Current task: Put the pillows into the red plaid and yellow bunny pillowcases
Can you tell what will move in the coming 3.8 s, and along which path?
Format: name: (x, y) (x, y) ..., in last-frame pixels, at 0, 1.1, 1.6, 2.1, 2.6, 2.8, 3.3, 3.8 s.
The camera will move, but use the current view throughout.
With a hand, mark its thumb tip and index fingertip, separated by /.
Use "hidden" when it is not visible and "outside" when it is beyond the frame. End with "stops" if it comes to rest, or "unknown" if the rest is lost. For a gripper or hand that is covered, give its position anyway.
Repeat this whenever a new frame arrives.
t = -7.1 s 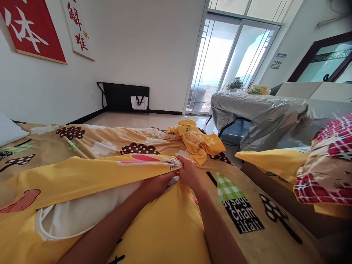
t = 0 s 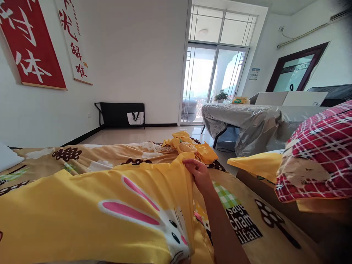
yellow bunny pillowcase: (110, 220) outside (65, 261) outside hidden hidden outside outside
right hand: (185, 164)/(183, 163) (172, 135)/(185, 152) (194, 94)/(204, 120) (197, 46)/(204, 93) unknown

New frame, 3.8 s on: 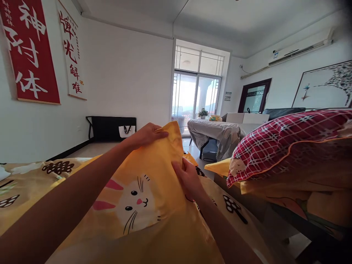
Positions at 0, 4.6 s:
yellow bunny pillowcase: (135, 216) (96, 226)
left hand: (170, 133)/(161, 139) (131, 202)/(135, 195)
right hand: (173, 163)/(171, 163) (162, 218)/(160, 227)

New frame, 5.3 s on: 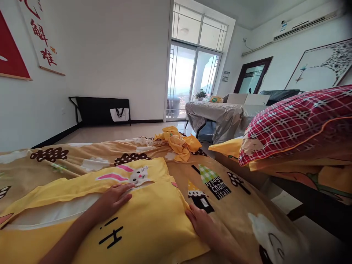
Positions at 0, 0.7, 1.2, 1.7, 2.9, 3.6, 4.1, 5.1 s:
yellow bunny pillowcase: (113, 213) (110, 215) (106, 220) (95, 222) (99, 221) (109, 226) (101, 199) (111, 198)
white pillow: (58, 213) (56, 213) (56, 214) (35, 216) (95, 199) (120, 203) (129, 228) (120, 228)
left hand: (132, 194)/(135, 185) (133, 196)/(137, 188) (134, 196)/(138, 188) (89, 208)/(89, 209) (66, 225)/(72, 234) (75, 214)/(78, 215) unknown
right hand: (187, 210)/(185, 215) (177, 211)/(179, 222) unknown

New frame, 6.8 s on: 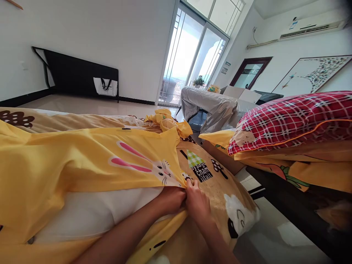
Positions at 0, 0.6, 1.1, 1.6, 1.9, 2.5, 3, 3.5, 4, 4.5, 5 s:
yellow bunny pillowcase: (99, 176) (98, 176) (99, 176) (101, 176) (102, 176) (105, 175) (108, 174) (109, 175) (112, 174) stops
white pillow: (99, 213) (100, 215) (99, 216) (96, 215) (97, 216) (97, 215) (98, 211) (99, 211) (102, 206) (105, 205) (103, 207)
left hand: (186, 201)/(187, 199) (187, 194)/(187, 196) (180, 204)/(184, 207) (179, 210)/(186, 208) (182, 207)/(190, 201) (178, 203)/(185, 204) (176, 197)/(181, 195) (178, 198)/(185, 196) (180, 198)/(185, 201) (185, 195)/(189, 196) (182, 194)/(187, 191)
right hand: (193, 191)/(187, 184) (197, 201)/(190, 193) (195, 199)/(189, 196) (188, 190)/(187, 187) (186, 189)/(188, 185) (188, 193)/(186, 191) (184, 185)/(183, 189) (185, 190)/(185, 190) (185, 191)/(185, 190) (185, 192)/(185, 189) (183, 188)/(184, 189)

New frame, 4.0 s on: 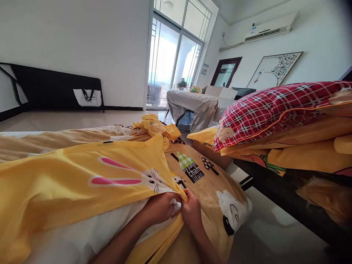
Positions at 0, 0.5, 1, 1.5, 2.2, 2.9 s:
left hand: (173, 206)/(179, 208) (178, 202)/(182, 202) (176, 201)/(180, 197) (175, 195)/(180, 193) (173, 195)/(177, 196) (171, 194)/(175, 196)

